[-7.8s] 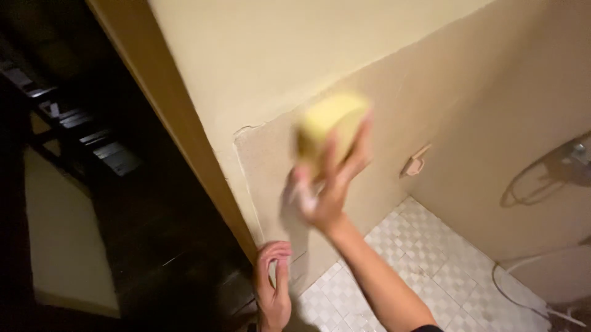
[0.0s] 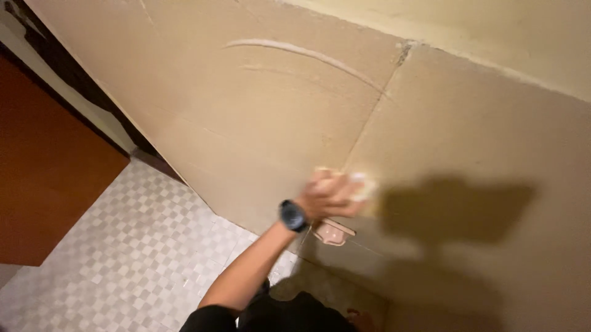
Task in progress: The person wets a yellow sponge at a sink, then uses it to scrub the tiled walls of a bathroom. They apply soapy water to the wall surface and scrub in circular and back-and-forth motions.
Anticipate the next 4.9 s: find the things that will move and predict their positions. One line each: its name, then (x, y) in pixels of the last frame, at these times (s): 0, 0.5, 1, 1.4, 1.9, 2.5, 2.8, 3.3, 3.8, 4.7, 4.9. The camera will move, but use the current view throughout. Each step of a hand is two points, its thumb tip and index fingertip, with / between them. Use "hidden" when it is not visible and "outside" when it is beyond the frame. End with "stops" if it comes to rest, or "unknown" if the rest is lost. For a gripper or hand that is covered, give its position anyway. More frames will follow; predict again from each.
yellow sponge: (353, 192) (306, 71) (304, 41) (451, 190) (434, 184) (362, 196) (454, 138) (386, 189) (333, 194) (419, 211) (551, 207)
left hand: (350, 195)/(352, 197) (344, 97)/(290, 61) (345, 77)/(291, 26) (454, 220)/(491, 197) (317, 230)/(298, 218) (271, 295)/(271, 298) (267, 315)/(266, 309) (254, 313)/(256, 306) (264, 304)/(268, 301) (280, 322)/(281, 316) (283, 326)/(284, 319)

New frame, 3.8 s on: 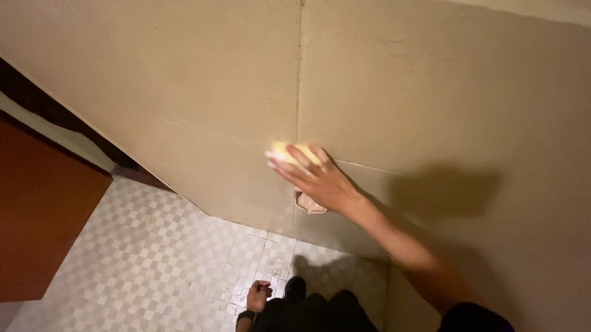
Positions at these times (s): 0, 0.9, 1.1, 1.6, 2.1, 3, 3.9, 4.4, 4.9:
yellow sponge: (295, 155) (372, 153) (470, 116) (449, 145) (403, 174) (446, 74) (344, 153) outside outside
left hand: (265, 285)/(268, 281) (283, 298)/(283, 293) (285, 301)/(286, 295) (290, 293)/(294, 288) (298, 287)/(301, 283) (297, 287)/(301, 284) (293, 306)/(294, 302) (300, 286)/(302, 282) (320, 278)/(319, 272)
right hand: (312, 166)/(272, 161) (370, 162)/(364, 153) (420, 126)/(455, 113) (419, 168)/(419, 159) (396, 182)/(387, 183) (405, 91)/(425, 65) (344, 161)/(337, 161) (542, 145)/outside (530, 170)/outside

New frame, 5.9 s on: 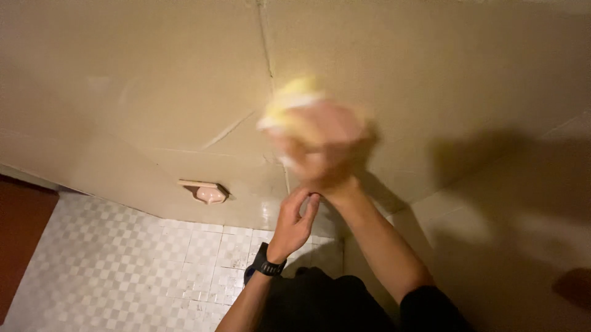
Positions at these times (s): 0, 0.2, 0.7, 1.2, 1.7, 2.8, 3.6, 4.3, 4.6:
yellow sponge: (297, 106) (304, 115) (265, 103) (430, 83) (439, 50) (328, 165) (484, 129) outside (491, 129)
left hand: (315, 196)/(327, 194) (312, 199)/(324, 200) (303, 197)/(314, 184) (235, 203)/(247, 197) (256, 221)/(269, 216) (319, 228)/(331, 227) (327, 219)/(339, 221) (380, 204)/(394, 201) (350, 212)/(361, 210)
right hand: (296, 131)/(314, 120) (303, 135)/(325, 131) (256, 119)/(260, 122) (385, 87)/(406, 88) (409, 58)/(429, 63) (323, 180)/(318, 175) (461, 158)/(485, 141) (507, 117)/outside (456, 137)/(493, 142)

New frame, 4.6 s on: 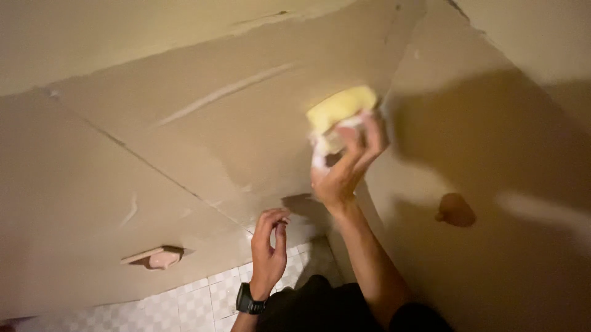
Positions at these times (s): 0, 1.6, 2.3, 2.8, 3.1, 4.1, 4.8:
yellow sponge: (342, 113) (218, 136) outside outside outside outside outside
left hand: (280, 222)/(290, 215) (157, 323)/(168, 313) outside outside outside outside outside
right hand: (322, 128)/(346, 123) (208, 163)/(202, 151) outside outside outside (185, 302)/(188, 297) (170, 306)/(172, 305)

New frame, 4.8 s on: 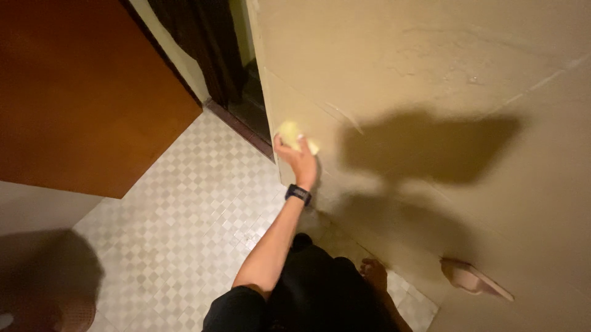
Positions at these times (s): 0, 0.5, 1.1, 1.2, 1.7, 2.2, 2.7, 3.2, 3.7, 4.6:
yellow sponge: (296, 137) (290, 101) (298, 105) (310, 124) (314, 97) (302, 152) (350, 159) (340, 131) (379, 178) (328, 165)
left hand: (301, 135)/(280, 132) (302, 107)/(271, 97) (311, 113)/(285, 103) (324, 137)/(305, 122) (323, 116)/(306, 97) (303, 150)/(285, 144) (346, 172)/(342, 157) (356, 131)/(324, 124) (372, 175)/(355, 172) (292, 219)/(295, 219)
right hand: (365, 267)/(360, 264) (368, 276)/(366, 271) (359, 279)/(361, 275) (360, 277)/(358, 271) (352, 283)/(351, 276) (350, 290)/(352, 284) (374, 280)/(367, 271) (385, 271)/(378, 263) (383, 218)/(379, 203) (322, 183)/(311, 173)

